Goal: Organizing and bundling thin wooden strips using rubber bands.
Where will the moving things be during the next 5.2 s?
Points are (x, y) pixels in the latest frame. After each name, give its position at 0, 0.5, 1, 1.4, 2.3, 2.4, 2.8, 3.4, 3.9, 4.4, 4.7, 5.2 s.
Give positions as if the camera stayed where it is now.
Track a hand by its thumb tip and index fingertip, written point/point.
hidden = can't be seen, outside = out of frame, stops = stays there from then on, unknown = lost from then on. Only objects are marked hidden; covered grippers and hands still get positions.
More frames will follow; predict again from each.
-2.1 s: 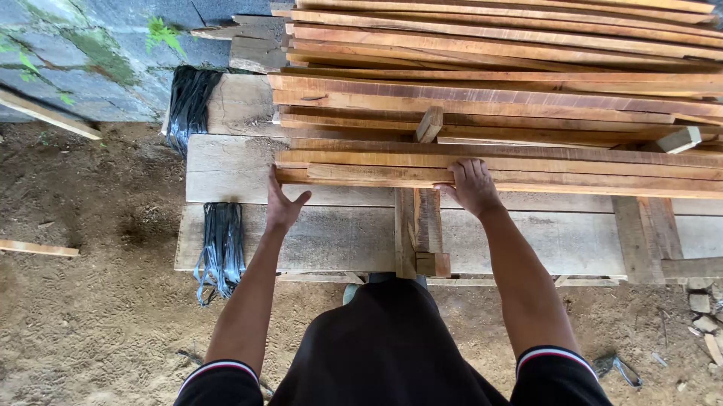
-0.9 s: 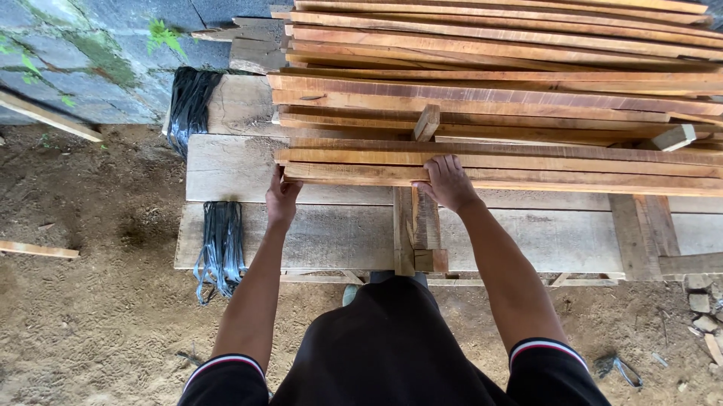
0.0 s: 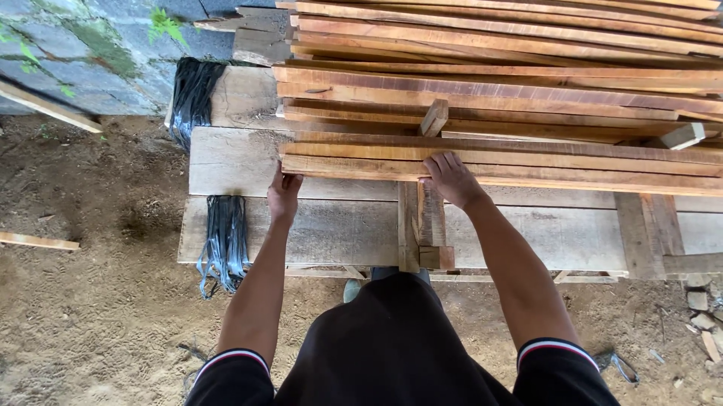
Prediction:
left hand: (300, 176)/(279, 161) (298, 176)/(277, 155) (305, 176)/(290, 162) (278, 170)/(272, 151) (286, 147)/(291, 152) (287, 146)/(290, 148) (281, 142)/(285, 141) (263, 135)/(277, 134) (284, 153)/(284, 158) (279, 153)/(279, 155) (280, 158)/(285, 158) (272, 148)/(279, 147)
right hand: (422, 177)/(426, 162) (422, 179)/(423, 162) (421, 178)/(424, 161) (425, 171)/(433, 151) (425, 162)/(430, 145) (423, 161)/(427, 143) (415, 162)/(419, 140) (416, 163)/(418, 144) (417, 162)/(417, 142) (416, 162)/(416, 142) (410, 160)/(412, 141) (409, 162)/(411, 142)

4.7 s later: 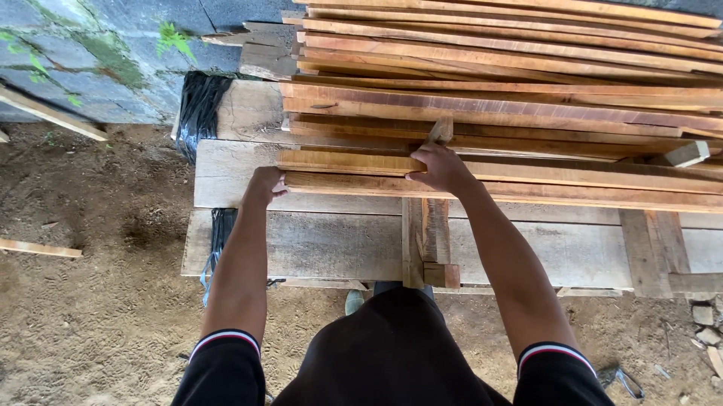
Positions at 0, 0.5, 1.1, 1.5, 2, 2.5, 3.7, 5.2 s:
left hand: (281, 173)/(286, 172) (273, 164)/(280, 163) (276, 167)/(288, 170) (271, 166)/(285, 154) (274, 160)/(286, 151) (291, 138)/(294, 151) (301, 143)/(296, 154) (263, 140)/(272, 145)
right hand: (411, 178)/(412, 158) (409, 180)/(412, 159) (412, 178)/(410, 161) (416, 176)/(412, 165) (411, 174)/(407, 165) (413, 169)/(413, 161) (391, 160)/(388, 146) (378, 155)/(391, 152)

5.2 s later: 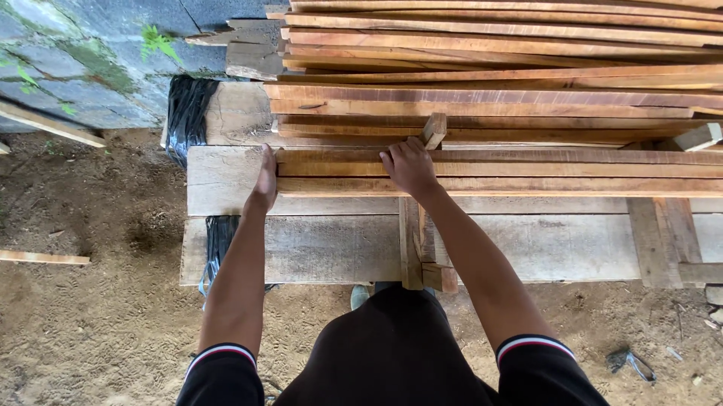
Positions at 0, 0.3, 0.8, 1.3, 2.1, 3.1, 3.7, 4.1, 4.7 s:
stack of reddish-brown wooden strips: (514, 156) (514, 153) (531, 149) stops
left hand: (259, 144)/(270, 147) (265, 142)/(277, 143) (262, 148)/(276, 144) (354, 190)/(346, 142) (354, 198)/(352, 144) (421, 200)/(435, 151) (425, 195)/(422, 152) (419, 196)/(418, 150) (435, 200)/(462, 157)
right hand: (379, 154)/(393, 150) (380, 151)/(393, 148) (382, 153)/(393, 148) (432, 194)/(435, 159) (441, 186)/(447, 155) (454, 193)/(454, 150) (595, 202)/(620, 155) (597, 195)/(619, 152) (606, 195)/(603, 155)

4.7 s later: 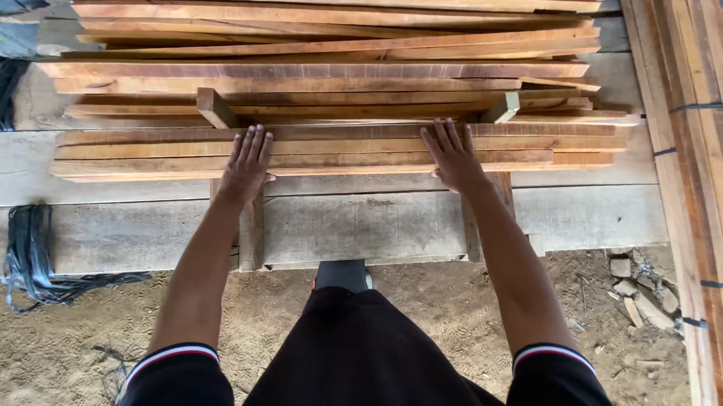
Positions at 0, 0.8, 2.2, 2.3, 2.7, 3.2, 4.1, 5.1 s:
stack of pale orange wooden strips: (341, 164) (341, 164) (336, 211) (338, 214) (337, 208) (339, 216) (339, 221) (337, 226)
left hand: (265, 179)/(269, 133) (277, 154)/(295, 131) (279, 195)/(282, 192) (278, 196)/(281, 195) (278, 203)/(278, 199) (307, 226)/(307, 204) (275, 200)/(268, 216) (286, 145)/(285, 161)
right hand: (440, 173)/(422, 131) (440, 172)/(427, 130) (446, 212)/(440, 180) (445, 216)/(440, 186) (443, 210)/(445, 198) (410, 224)/(425, 206) (443, 191)/(453, 203) (446, 134)/(448, 151)

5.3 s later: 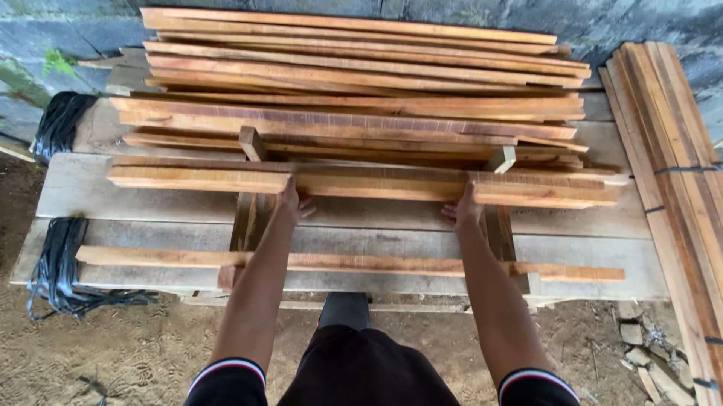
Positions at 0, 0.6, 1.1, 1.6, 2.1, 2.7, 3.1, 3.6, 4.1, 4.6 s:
stack of golden wooden strips: (364, 184) (363, 187) (360, 197) (360, 203) (354, 211) (356, 205) (354, 212) (350, 239) (351, 246) (356, 250)
left hand: (291, 174)/(291, 189) (290, 178)/(295, 191) (288, 184)/(289, 195) (285, 192)/(285, 202) (308, 182)/(304, 180) (305, 191)/(290, 197) (303, 194)/(290, 202) (294, 223)/(286, 233) (295, 233)/(289, 238) (368, 241)/(359, 250)
right hand: (469, 179)/(463, 196) (470, 182)/(460, 201) (472, 187)/(462, 203) (472, 197)/(461, 210) (451, 190)/(456, 190) (428, 196)/(445, 206) (430, 206)/(446, 217) (432, 232)/(445, 244) (435, 241)/(450, 254) (371, 242)/(380, 249)

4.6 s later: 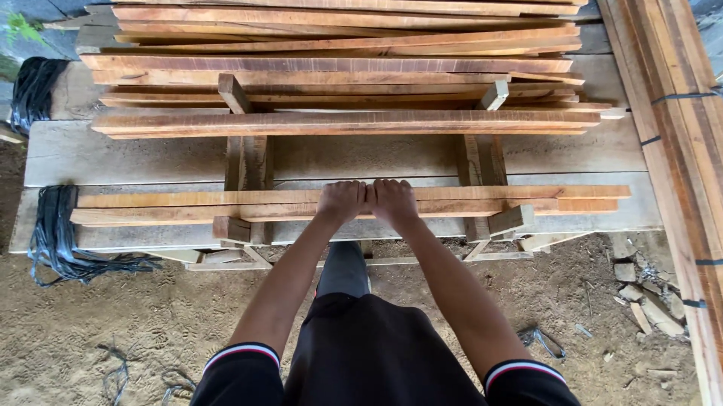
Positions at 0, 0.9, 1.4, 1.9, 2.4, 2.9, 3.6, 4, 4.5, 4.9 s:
left hand: (366, 188)/(357, 199) (295, 188)/(288, 199) (291, 182)/(288, 193) (289, 180)/(288, 189) (290, 182)/(289, 194) (287, 132)/(292, 127) (291, 145)/(287, 126) (293, 144)/(289, 127) (292, 141)/(288, 124) (298, 109)/(289, 121)
right hand: (369, 187)/(378, 195) (439, 182)/(442, 195) (440, 179)/(441, 189) (443, 181)/(442, 195) (440, 181)/(445, 194) (433, 140)/(442, 140) (431, 136)/(434, 114) (430, 140)/(431, 117) (427, 138)/(434, 120) (417, 104)/(428, 114)

